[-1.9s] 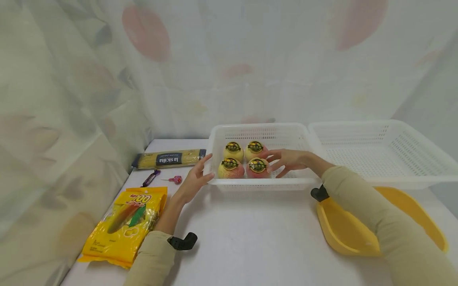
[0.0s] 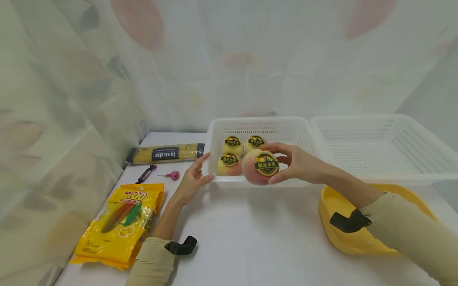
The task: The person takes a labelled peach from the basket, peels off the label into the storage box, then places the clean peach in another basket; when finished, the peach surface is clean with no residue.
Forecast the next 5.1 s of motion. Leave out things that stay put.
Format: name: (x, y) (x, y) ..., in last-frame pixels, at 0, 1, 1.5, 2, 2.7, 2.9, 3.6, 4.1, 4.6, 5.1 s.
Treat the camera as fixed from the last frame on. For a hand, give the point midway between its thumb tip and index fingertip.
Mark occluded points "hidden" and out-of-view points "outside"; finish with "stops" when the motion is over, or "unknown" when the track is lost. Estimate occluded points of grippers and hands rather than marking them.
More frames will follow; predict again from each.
pink and yellow peach: (260, 167) (262, 221) stops
round black and gold label: (266, 164) (265, 221) (265, 221) (265, 221) (265, 218) (266, 217) (266, 217) (266, 216) (270, 212) (304, 194)
left hand: (206, 164) (206, 163) (193, 150) (251, 197) (256, 214) stops
right hand: (259, 166) (259, 220) (258, 219) (259, 219) (260, 217) (263, 214) (273, 211) (267, 211) (271, 207) (307, 193)

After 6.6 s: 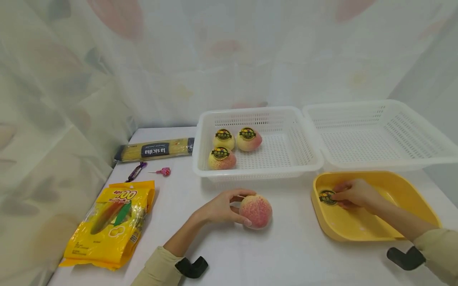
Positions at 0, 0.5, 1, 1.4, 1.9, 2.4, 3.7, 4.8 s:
pink and yellow peach: (255, 212) (255, 212) (256, 213) (256, 213) (257, 213) (257, 214) (287, 150) (330, 122)
left hand: (248, 209) (248, 210) (248, 210) (249, 211) (242, 200) (180, 148) (195, 158) (196, 160)
right hand: (329, 198) (330, 186) (287, 192) (255, 203) (252, 206) (252, 207) (285, 143) (329, 117)

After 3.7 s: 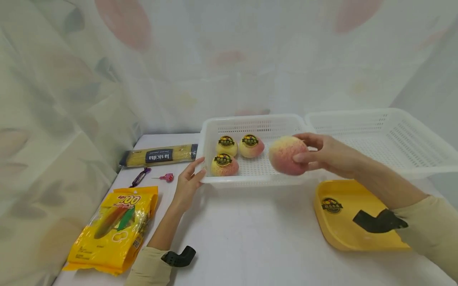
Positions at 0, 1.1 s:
pink and yellow peach: (288, 156) (332, 129)
right hand: (287, 149) (331, 124)

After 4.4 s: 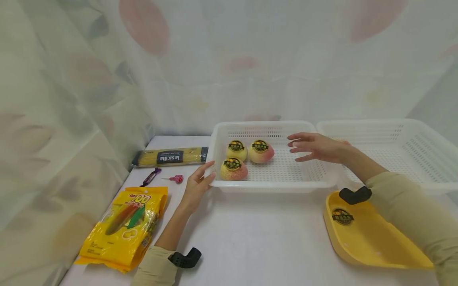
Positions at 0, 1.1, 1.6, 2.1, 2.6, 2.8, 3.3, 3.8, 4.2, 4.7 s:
mostly yellow peach: (234, 170) (234, 170) (234, 170) (238, 164) (252, 168) (258, 193) (263, 228) (263, 229) (264, 228) (270, 222)
round black and gold label: (233, 164) (233, 165) (233, 164) (239, 157) (258, 160) (264, 186) (265, 220) (265, 222) (266, 220) (270, 214)
left hand: (208, 167) (209, 168) (209, 168) (209, 168) (209, 168) (209, 168) (209, 167) (200, 162) (224, 173) (257, 210)
right hand: (288, 143) (229, 168) (226, 167) (232, 161) (249, 167) (256, 190) (259, 224) (259, 227) (259, 225) (264, 219)

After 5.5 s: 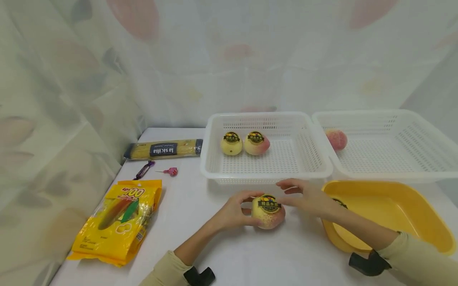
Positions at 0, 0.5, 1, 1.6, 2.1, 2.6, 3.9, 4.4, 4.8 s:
round black and gold label: (268, 204) (269, 205) (272, 203) (317, 199) (348, 219) (345, 227) stops
right hand: (273, 194) (276, 204) (272, 199) (318, 198) (349, 220) (346, 228) (326, 198) (276, 200) (262, 206)

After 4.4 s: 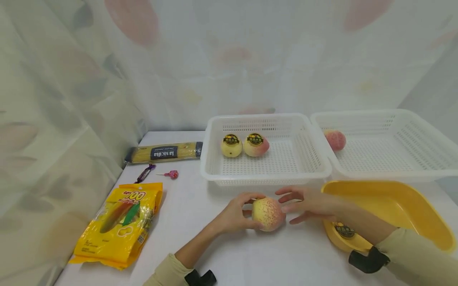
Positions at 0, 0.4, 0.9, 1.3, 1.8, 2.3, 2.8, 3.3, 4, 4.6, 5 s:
mostly yellow peach: (268, 214) (269, 214) (269, 214) (269, 215) (269, 214) (277, 205) (326, 152) (354, 151) (349, 163) stops
left hand: (260, 213) (260, 213) (227, 180) (189, 155) (203, 163) stops
right hand: (276, 201) (262, 207) (261, 208) (262, 209) (262, 209) (273, 198) (325, 148) (353, 148) (342, 160) (338, 159) (342, 157)

